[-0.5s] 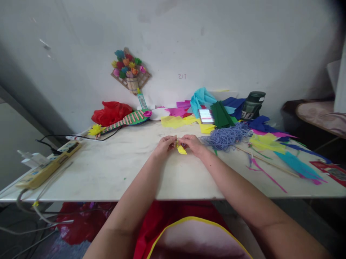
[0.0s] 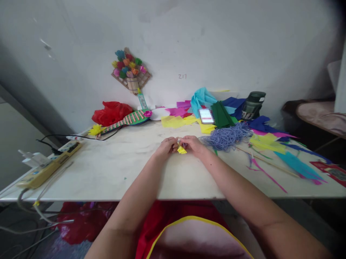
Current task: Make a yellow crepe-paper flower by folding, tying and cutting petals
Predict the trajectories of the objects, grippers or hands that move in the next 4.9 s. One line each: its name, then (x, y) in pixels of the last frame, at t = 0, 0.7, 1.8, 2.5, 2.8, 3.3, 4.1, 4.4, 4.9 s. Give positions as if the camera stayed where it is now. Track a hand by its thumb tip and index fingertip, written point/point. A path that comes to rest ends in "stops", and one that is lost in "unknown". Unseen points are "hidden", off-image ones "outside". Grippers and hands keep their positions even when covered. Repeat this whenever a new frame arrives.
left hand: (179, 138)/(174, 144) (182, 139)/(176, 144) (177, 137)/(175, 142) (178, 144)/(178, 144) (178, 144)/(178, 145) (176, 141)/(176, 143) (175, 138)/(174, 143) (178, 145)/(176, 140) (179, 147)/(177, 142)

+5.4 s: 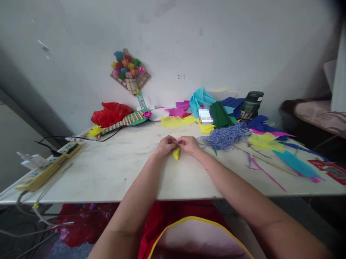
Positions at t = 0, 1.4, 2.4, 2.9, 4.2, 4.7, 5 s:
folded yellow crepe paper: (177, 152) (182, 146) (182, 145) (182, 145) (179, 142) stops
left hand: (178, 146)/(176, 142) (179, 141)/(177, 140) (178, 141)/(177, 141) (177, 136)/(176, 141) (174, 135)/(171, 139) stops
right hand: (180, 144)/(176, 144) (180, 140)/(180, 140) (180, 139)/(180, 140) (180, 139)/(181, 140) (180, 138)/(182, 139) stops

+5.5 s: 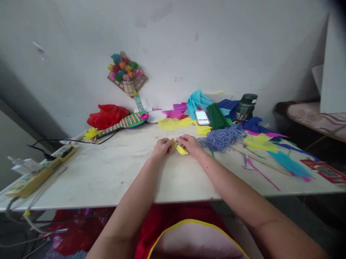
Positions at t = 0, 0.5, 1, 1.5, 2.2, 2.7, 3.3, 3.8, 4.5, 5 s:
folded yellow crepe paper: (180, 147) (181, 147) (178, 148) (172, 149) (174, 139) (171, 134) (167, 132) (175, 135) (174, 138) (174, 140)
strand of purple yarn: (175, 140) (175, 143) (174, 143) (175, 138) (179, 135) (174, 143) (169, 148) (175, 144) (175, 147) (174, 149)
left hand: (175, 139)/(171, 147) (176, 139)/(173, 142) (176, 138)/(172, 141) (171, 136)/(169, 133) (179, 147)/(180, 146) (172, 135)/(177, 139) (167, 134)/(168, 136) (175, 138)/(175, 141) (176, 140)/(172, 145) (175, 137)/(174, 142)
right hand: (177, 139)/(181, 142) (175, 141)/(178, 145) (174, 144)/(177, 146) (174, 142)/(177, 146) (181, 136)/(181, 137) (175, 141)/(175, 141) (174, 153)/(174, 152) (179, 137)/(179, 140) (177, 142)/(177, 139) (177, 141)/(177, 142)

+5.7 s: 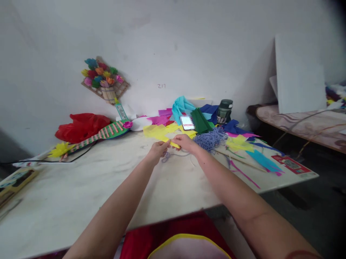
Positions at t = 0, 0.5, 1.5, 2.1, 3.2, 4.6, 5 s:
folded yellow crepe paper: (170, 142) (171, 134) hidden (186, 133) (187, 131) (154, 142) (142, 138)
black-handled scissors: hidden hidden hidden hidden (192, 135) (173, 146) (160, 150)
strand of purple yarn: (166, 157) (176, 149) hidden (188, 155) (188, 156) (181, 155) (170, 158)
left hand: (171, 140)/(169, 147) (176, 137)/(175, 140) unknown
right hand: (171, 140)/(173, 143) (199, 133)/(195, 131) (198, 131)/(197, 133) (198, 133)/(196, 133) (194, 138)/(197, 135) (179, 147)/(176, 145) (172, 145)/(166, 141)

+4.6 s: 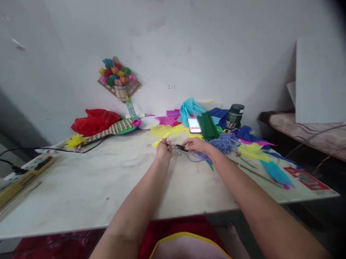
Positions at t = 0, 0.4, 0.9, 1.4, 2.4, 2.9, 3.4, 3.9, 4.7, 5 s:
folded yellow crepe paper: (161, 141) (150, 136) (149, 138) (167, 145) (167, 146) (164, 146) (161, 146) (157, 150) (156, 145) (158, 145)
black-handled scissors: (179, 147) (166, 149) (165, 150) (179, 142) (176, 143) (177, 142) (172, 150) (173, 154) (172, 156) (171, 156)
strand of purple yarn: (187, 156) (175, 159) (172, 163) (170, 166) stops
left hand: (166, 139)/(165, 139) (151, 135)/(153, 138) (153, 141)/(154, 144) (167, 148)/(168, 151) (163, 146)/(162, 148) (161, 146)/(160, 148) (159, 145)/(158, 147) (157, 145)/(157, 148) (155, 146)/(156, 149) unknown
right hand: (185, 149)/(182, 146) (178, 146)/(173, 142) (166, 158)/(162, 151) (173, 143)/(176, 142) (170, 149)/(174, 143) (171, 147)/(174, 142) (172, 152)/(171, 155) (172, 154)/(172, 159) (171, 154)/(171, 161) (171, 154)/(170, 161)

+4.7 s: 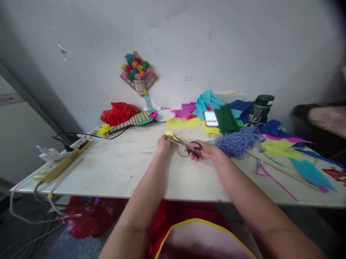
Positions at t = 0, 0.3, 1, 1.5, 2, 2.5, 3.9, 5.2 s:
folded yellow crepe paper: (172, 136) (173, 136) (177, 136) (180, 136) (182, 136) (182, 136) (177, 134) (174, 131)
black-handled scissors: (187, 146) (186, 146) (186, 146) (186, 143) (185, 142) (184, 142) (195, 131) (192, 134)
strand of purple yarn: (183, 155) (183, 156) (182, 156) (182, 157) (181, 159) (181, 159) (190, 153) (202, 149)
right hand: (187, 144)/(186, 151) (186, 144)/(185, 151) (185, 143)/(184, 149) (186, 139)/(183, 147) (185, 138)/(182, 145) (184, 138)/(182, 145) (191, 132)/(191, 131) (207, 121)/(208, 122)

